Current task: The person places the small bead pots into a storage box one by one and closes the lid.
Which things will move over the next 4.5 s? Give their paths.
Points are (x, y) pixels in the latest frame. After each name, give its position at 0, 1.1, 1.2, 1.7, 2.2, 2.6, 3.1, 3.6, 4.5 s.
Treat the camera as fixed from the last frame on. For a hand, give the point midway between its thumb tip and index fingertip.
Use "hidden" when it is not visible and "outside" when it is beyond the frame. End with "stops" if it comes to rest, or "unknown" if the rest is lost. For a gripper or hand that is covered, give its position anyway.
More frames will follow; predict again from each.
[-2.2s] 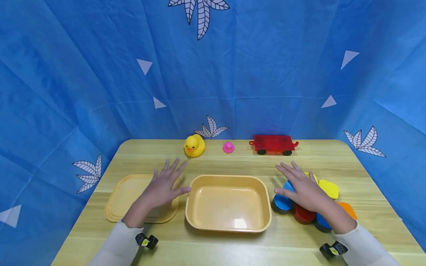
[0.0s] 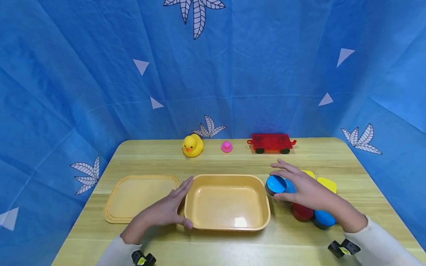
round blue bead pot: (276, 185) (228, 192) (224, 192) (209, 193) (203, 192) stops
right hand: (271, 184) (226, 192) (222, 192) (208, 192) (202, 191) (202, 192) (205, 191) (217, 188) (250, 185)

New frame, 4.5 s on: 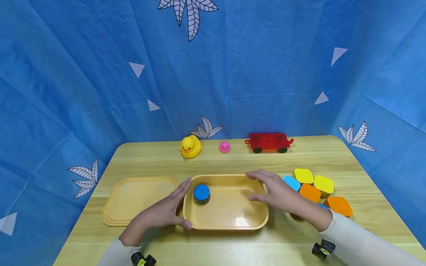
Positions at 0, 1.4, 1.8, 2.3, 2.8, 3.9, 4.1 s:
square light blue bead pot: (291, 184) (288, 186) (288, 186) (285, 184) (275, 178) (235, 186) (229, 187)
right hand: (247, 185) (285, 183) (284, 183) (281, 179) (272, 175) (234, 184) (227, 186)

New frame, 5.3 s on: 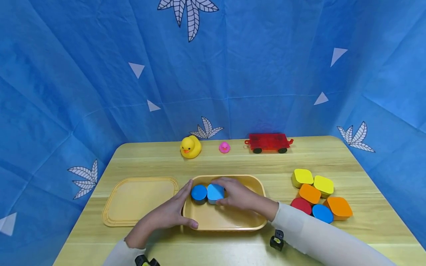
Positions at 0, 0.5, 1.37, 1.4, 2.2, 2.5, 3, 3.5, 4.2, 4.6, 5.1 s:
square yellow bead pot: (302, 178) (302, 178) (302, 178) (302, 178) (302, 178) (302, 178) (302, 178) (302, 179) (300, 178) (298, 174) (284, 172)
right hand: (214, 191) (217, 189) (236, 184) (237, 184) (263, 180) (276, 177) (292, 172) (295, 174) (294, 175) (290, 170) (275, 169)

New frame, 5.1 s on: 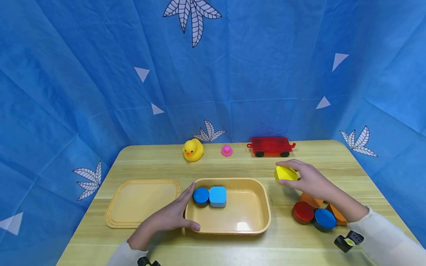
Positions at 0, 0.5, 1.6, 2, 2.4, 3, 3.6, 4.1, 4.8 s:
square yellow bead pot: (286, 174) (270, 181) (238, 194) (234, 195) stops
right hand: (277, 171) (264, 178) (232, 191) (229, 193) (229, 193) (229, 193) (236, 192) (249, 191) (277, 196)

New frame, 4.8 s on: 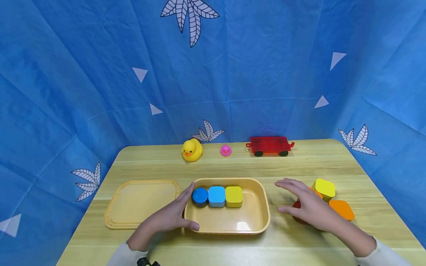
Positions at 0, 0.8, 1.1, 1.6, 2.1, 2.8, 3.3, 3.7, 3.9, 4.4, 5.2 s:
round red bead pot: (300, 214) (300, 214) (302, 211) (301, 210) (294, 206) (273, 191) (258, 190) (252, 192) (251, 193) stops
right hand: (276, 196) (297, 207) (297, 211) (297, 210) (291, 206) (271, 191) (256, 188) (250, 191) (249, 192) stops

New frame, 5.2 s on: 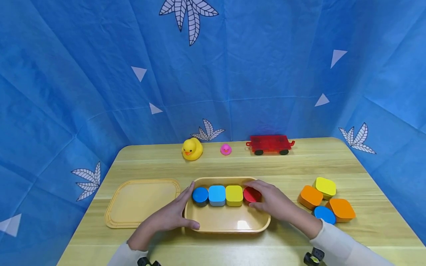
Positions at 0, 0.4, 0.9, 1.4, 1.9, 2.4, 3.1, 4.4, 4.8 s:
square orange bead pot: (310, 197) (310, 197) (310, 197) (310, 197) (310, 197) (310, 197) (310, 197) (277, 189) (258, 191)
right hand: (247, 194) (248, 193) (256, 190) (275, 189) (299, 190) (305, 196) (303, 194) (272, 186) (255, 188)

